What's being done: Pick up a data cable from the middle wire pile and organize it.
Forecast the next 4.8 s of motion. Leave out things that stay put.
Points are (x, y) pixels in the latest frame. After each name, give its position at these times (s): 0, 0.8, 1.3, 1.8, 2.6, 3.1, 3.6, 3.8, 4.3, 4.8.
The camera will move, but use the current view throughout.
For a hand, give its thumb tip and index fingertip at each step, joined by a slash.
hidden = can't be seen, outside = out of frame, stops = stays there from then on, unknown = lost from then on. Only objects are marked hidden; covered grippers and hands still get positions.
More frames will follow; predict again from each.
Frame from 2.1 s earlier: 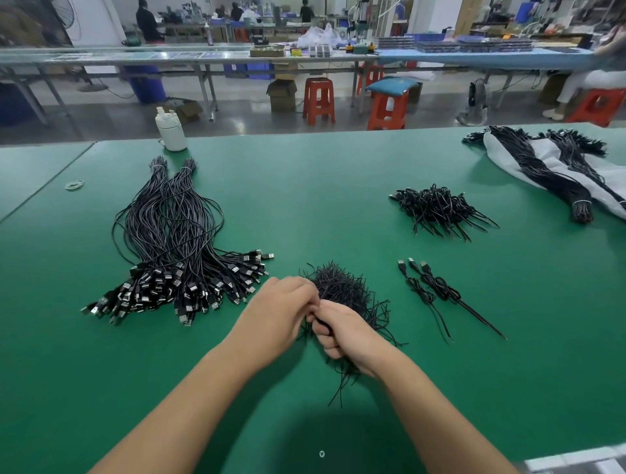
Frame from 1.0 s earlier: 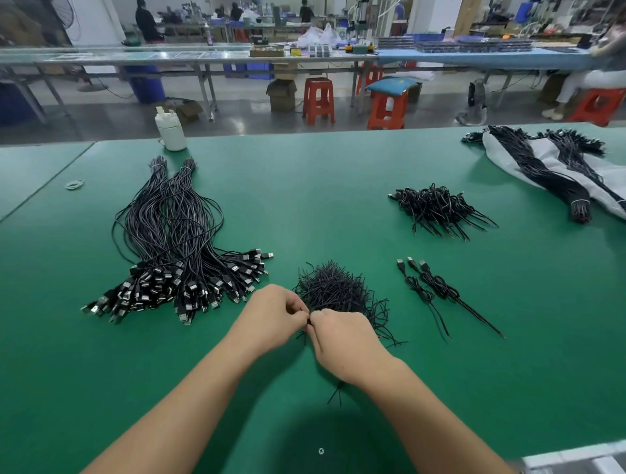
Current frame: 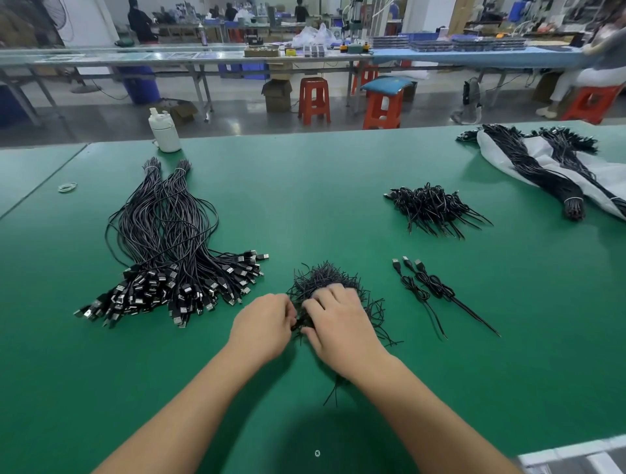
black USB data cable: (302, 321) (304, 297) (315, 307) (308, 286) (314, 296) (325, 318) (384, 282) (397, 280) (397, 279) (418, 290)
left hand: (290, 313)/(292, 317) (290, 304)/(290, 306) (298, 294)/(296, 300) (293, 293)/(292, 296) (294, 295)/(295, 301) (293, 304)/(307, 301) (243, 331)/(244, 314) (240, 331)/(241, 317) stops
right hand: (304, 324)/(309, 308) (300, 304)/(298, 297) (309, 288)/(308, 287) (309, 288)/(303, 292) (305, 306)/(302, 307) (315, 295)/(315, 324) (382, 278)/(400, 296) (394, 280)/(407, 288) (394, 290)/(396, 288) (381, 296)/(378, 294)

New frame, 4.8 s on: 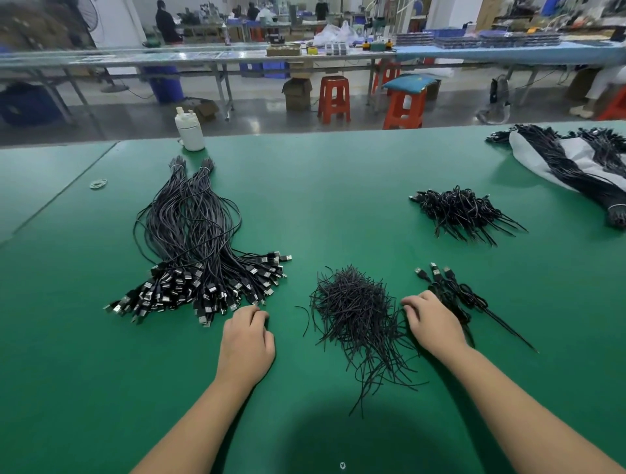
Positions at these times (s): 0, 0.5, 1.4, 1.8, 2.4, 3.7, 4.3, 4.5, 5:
black USB data cable: hidden hidden (325, 312) (344, 292) (313, 308) (294, 342) (275, 325) (285, 346) (294, 321)
left hand: (262, 335)/(264, 321) (258, 276)/(254, 249) (321, 310)/(336, 312) (328, 271)/(341, 267) (288, 251)/(319, 247) (287, 269)/(309, 277) (255, 288)/(282, 283) (268, 286)/(287, 302) (289, 295)/(310, 295)
right hand: (408, 304)/(404, 301) (416, 301)/(409, 307) (416, 300)/(406, 297) (354, 306)/(339, 330) (331, 333)/(327, 365) (307, 365)/(309, 394) (305, 354)/(314, 380) (330, 334)/(337, 364) (315, 338)/(317, 362)

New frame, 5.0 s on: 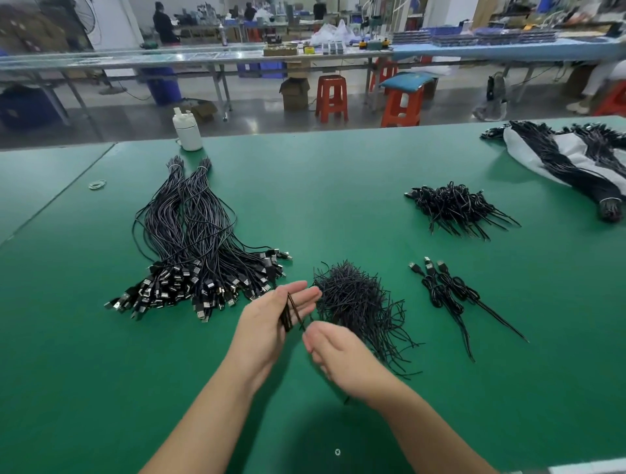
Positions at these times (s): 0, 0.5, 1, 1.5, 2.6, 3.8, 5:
black USB data cable: (290, 313) (312, 314) (321, 320) (314, 320) (345, 306) (341, 320) (334, 333)
black twist tie: hidden hidden hidden hidden (305, 317) hidden (338, 330)
left hand: (284, 288)/(305, 288) (319, 290)/(334, 312) (322, 307)/(314, 329) (326, 321)/(316, 327) (295, 307)/(291, 311) (323, 327)/(337, 321) (333, 324)/(339, 330)
right hand: (311, 329)/(312, 352) (304, 340)/(307, 295) (322, 328)/(320, 316) (324, 335)/(325, 338) (351, 314)/(353, 334) (344, 320)/(346, 336) (328, 340)/(342, 343)

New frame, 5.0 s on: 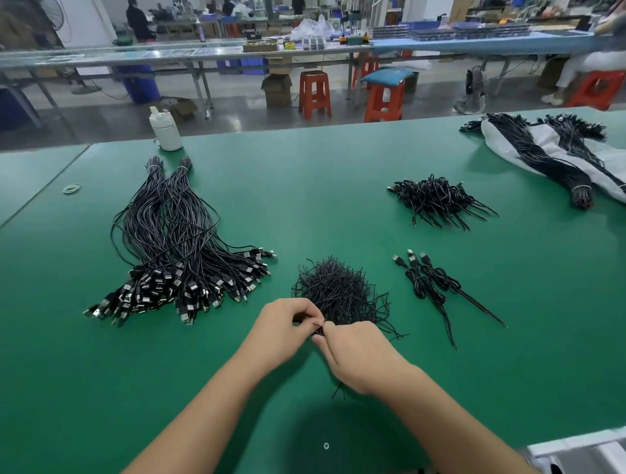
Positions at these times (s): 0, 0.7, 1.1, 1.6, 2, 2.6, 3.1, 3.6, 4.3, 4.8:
black USB data cable: (319, 329) (314, 329) (316, 337) (315, 330) (310, 314) (314, 307) (316, 316) (313, 303) (318, 303) (323, 318)
black twist tie: (322, 325) hidden hidden hidden (307, 306) (305, 299) (311, 303) (305, 297) (316, 298) (319, 308)
left hand: (317, 320)/(323, 326) (321, 322)/(319, 329) (316, 329)/(317, 334) (309, 322)/(306, 328) (307, 313)/(308, 317) (300, 302)/(300, 307) (303, 304)/(305, 308) (301, 301)/(301, 308) (307, 299)/(306, 301) (307, 300)/(311, 302)
right hand: (313, 336)/(327, 338) (315, 334)/(326, 337) (312, 342)/(326, 345) (322, 331)/(324, 308) (319, 312)/(314, 300) (314, 314)/(301, 296) (313, 294)/(313, 291) (315, 306)/(307, 296) (319, 296)/(311, 300) (316, 304)/(308, 315)

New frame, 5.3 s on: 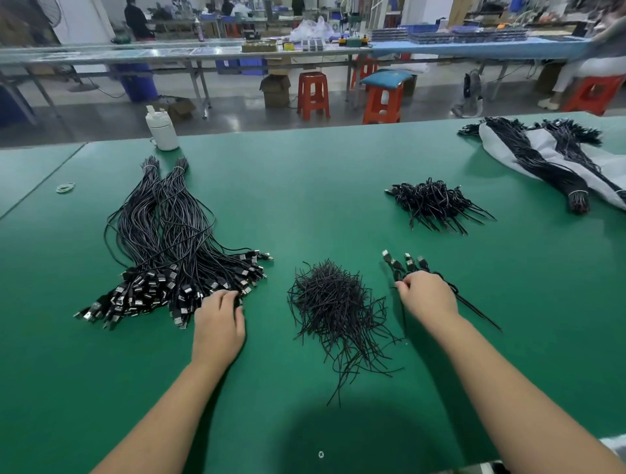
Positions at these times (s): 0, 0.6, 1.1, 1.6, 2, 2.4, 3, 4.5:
black USB data cable: (424, 280) (427, 271) (443, 281) stops
black USB data cable: (399, 277) (419, 277) (426, 280) stops
black USB data cable: hidden hidden hidden hidden (273, 308) (317, 299) (301, 296) (280, 305)
left hand: (237, 312)/(234, 297) (236, 316)/(234, 303) (229, 324)/(237, 295) (227, 304)/(242, 291) (271, 311)/(270, 314) (307, 291)/(308, 287) (308, 283)/(338, 280) (266, 296)/(279, 311)
right hand: (401, 281)/(405, 297) (423, 281)/(434, 287) (400, 291)/(394, 297) (403, 291)/(395, 298) (403, 289)/(394, 297) (333, 288)/(301, 307) (309, 303)/(303, 326) (291, 317)/(294, 339)

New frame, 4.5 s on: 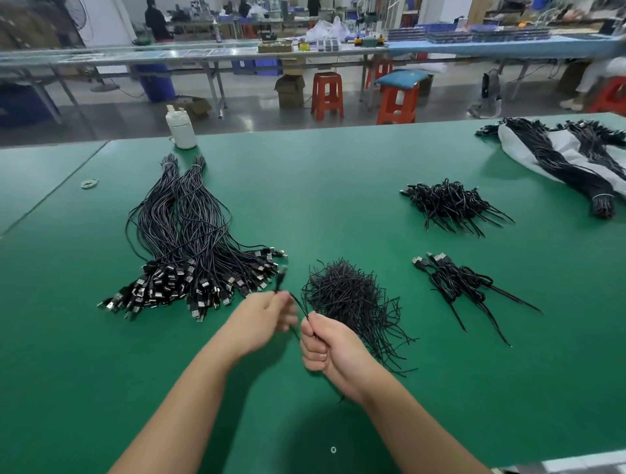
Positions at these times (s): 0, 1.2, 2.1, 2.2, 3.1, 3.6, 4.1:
black USB data cable: (295, 301) (281, 305) (296, 327) (303, 320) (306, 313) (318, 299) (348, 295)
left hand: (282, 292)/(294, 307) (277, 271)/(303, 281) (309, 314)/(322, 346) (309, 313)/(321, 340) (318, 316)/(312, 317) (324, 307)/(324, 304) (306, 301)/(294, 307)
right hand: (307, 313)/(310, 334) (293, 320)/(286, 332) (294, 346)/(303, 337) (299, 340)/(306, 330) (319, 326)/(315, 330) (325, 309)/(325, 325) (352, 298)/(348, 319)

